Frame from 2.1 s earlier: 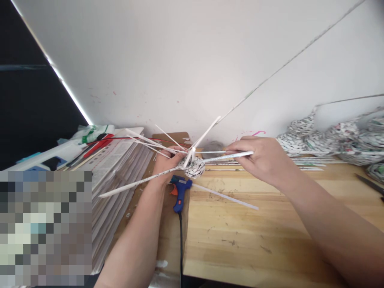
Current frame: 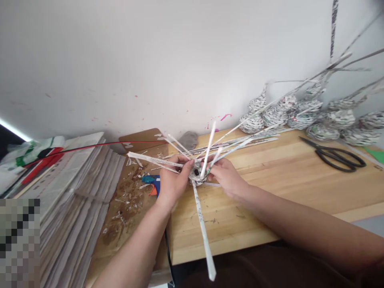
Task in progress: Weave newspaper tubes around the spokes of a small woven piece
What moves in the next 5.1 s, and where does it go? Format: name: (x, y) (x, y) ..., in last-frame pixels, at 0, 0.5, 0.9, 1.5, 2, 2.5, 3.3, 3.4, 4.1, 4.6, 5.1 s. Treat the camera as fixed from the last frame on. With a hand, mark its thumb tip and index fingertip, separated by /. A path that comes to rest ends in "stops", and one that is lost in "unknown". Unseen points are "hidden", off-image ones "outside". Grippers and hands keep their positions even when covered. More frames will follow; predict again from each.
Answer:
small woven newspaper piece with tube spokes: (198, 172) (199, 175) (196, 175) (199, 178) (201, 178) (199, 176) (198, 178) (200, 179) (199, 184) (199, 180) (195, 185)
left hand: (193, 161)/(192, 164) (195, 163)/(192, 166) (191, 162)/(191, 164) (193, 167)/(196, 164) (191, 168)/(196, 162) (194, 174)/(195, 163) (201, 165)/(194, 166) (200, 167)/(194, 167) (198, 170)/(191, 171) (195, 169)/(192, 168) (190, 176)/(188, 173)
right hand: (197, 164)/(201, 165) (198, 164)/(200, 166) (197, 170)/(199, 167) (194, 169)/(199, 169) (195, 171)/(199, 164) (197, 164)/(200, 164) (196, 168)/(199, 164) (196, 168)/(200, 164) (194, 171)/(200, 170) (199, 162)/(201, 165) (196, 182)/(196, 178)

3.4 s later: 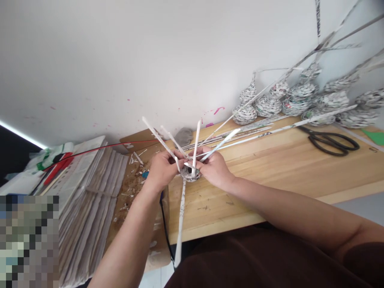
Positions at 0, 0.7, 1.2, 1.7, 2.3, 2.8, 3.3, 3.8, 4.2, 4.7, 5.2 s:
left hand: (190, 161)/(185, 161) (188, 164)/(182, 165) (185, 163)/(184, 163) (181, 170)/(181, 167) (183, 173)/(183, 170) (185, 170)/(185, 170) (185, 174)/(189, 171) (180, 172)/(186, 171) (181, 172)/(186, 171) (178, 172)/(182, 170) (180, 173)/(187, 171)
right hand: (185, 162)/(190, 158) (183, 165)/(191, 164) (187, 157)/(192, 159) (187, 175)/(188, 172) (187, 171)/(190, 169) (189, 164)/(191, 165) (187, 154)/(192, 165) (192, 151)/(194, 152) (197, 145)/(197, 142) (182, 174)/(188, 167) (188, 174)/(186, 169)

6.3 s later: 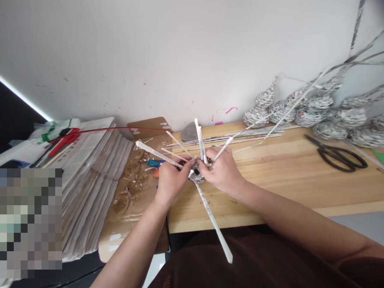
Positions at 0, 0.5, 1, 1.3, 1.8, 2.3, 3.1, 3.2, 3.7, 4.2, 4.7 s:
small woven newspaper piece with tube spokes: (196, 172) (196, 173) (192, 173) (183, 176) (185, 179) (189, 182) (190, 182) (190, 182) (189, 181) (191, 183) (196, 181)
left hand: (193, 161)/(193, 160) (194, 162)/(194, 160) (188, 163)/(187, 167) (176, 167)/(177, 169) (177, 170)/(180, 172) (183, 173)/(185, 171) (184, 172)/(186, 172) (184, 171)/(185, 171) (183, 170)/(184, 170) (186, 170)/(183, 167) (186, 180)/(186, 171)
right hand: (200, 161)/(202, 164) (201, 162)/(201, 162) (199, 168)/(194, 167) (189, 178)/(190, 170) (185, 182)/(192, 179) (190, 177)/(192, 178) (190, 170)/(192, 169) (192, 167)/(194, 172) (188, 171)/(190, 168) (189, 173)/(192, 174) (195, 171)/(195, 174)

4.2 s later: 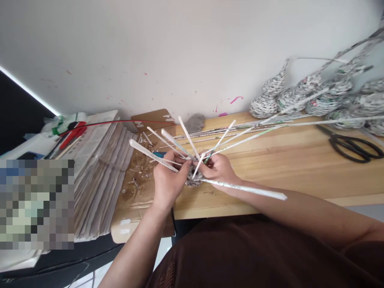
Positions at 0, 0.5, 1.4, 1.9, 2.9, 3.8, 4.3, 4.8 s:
small woven newspaper piece with tube spokes: (194, 174) (199, 172) (198, 176) (198, 178) (204, 176) (207, 178) (206, 179) (204, 177)
left hand: (190, 161)/(187, 158) (189, 170)/(190, 162) (190, 167)/(191, 168) (191, 170)/(191, 169) (198, 170)/(197, 171) (197, 171)/(200, 170) stops
right hand: (193, 164)/(196, 165) (199, 162)/(199, 165) (198, 167)/(197, 162) (199, 168)/(201, 172) (206, 169)/(200, 168) (231, 141)/(219, 153) (271, 145)/(225, 171) (213, 168)/(206, 166)

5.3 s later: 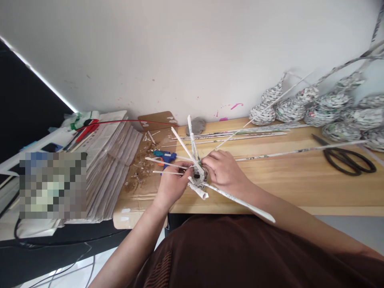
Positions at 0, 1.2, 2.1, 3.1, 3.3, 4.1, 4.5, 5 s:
left hand: (193, 169)/(194, 169) (195, 173)/(197, 171) (192, 171)/(193, 169) (190, 169)/(191, 171) (190, 169)/(191, 171) (191, 183)/(194, 171) (194, 172)/(194, 171) (195, 171)/(195, 172)
right hand: (204, 165)/(202, 168) (200, 169)/(194, 171) (198, 173)/(198, 172) (200, 169)/(199, 167) (200, 170)/(202, 167) (198, 169)/(198, 169) (197, 170)/(197, 172) (200, 168)/(200, 172)

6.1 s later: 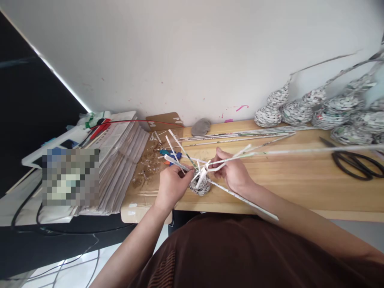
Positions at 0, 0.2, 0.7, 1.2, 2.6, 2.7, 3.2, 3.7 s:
left hand: (193, 172)/(193, 169) (192, 171)/(192, 169) (193, 171)/(194, 170) (194, 169)/(195, 170) (192, 175)/(191, 175) stops
right hand: (216, 148)/(214, 168) (216, 161)/(204, 170) (209, 168)/(203, 168) (209, 172)/(204, 176) (199, 187)/(199, 183) (197, 190)/(197, 184) (195, 189)/(195, 186) (198, 187)/(197, 179)

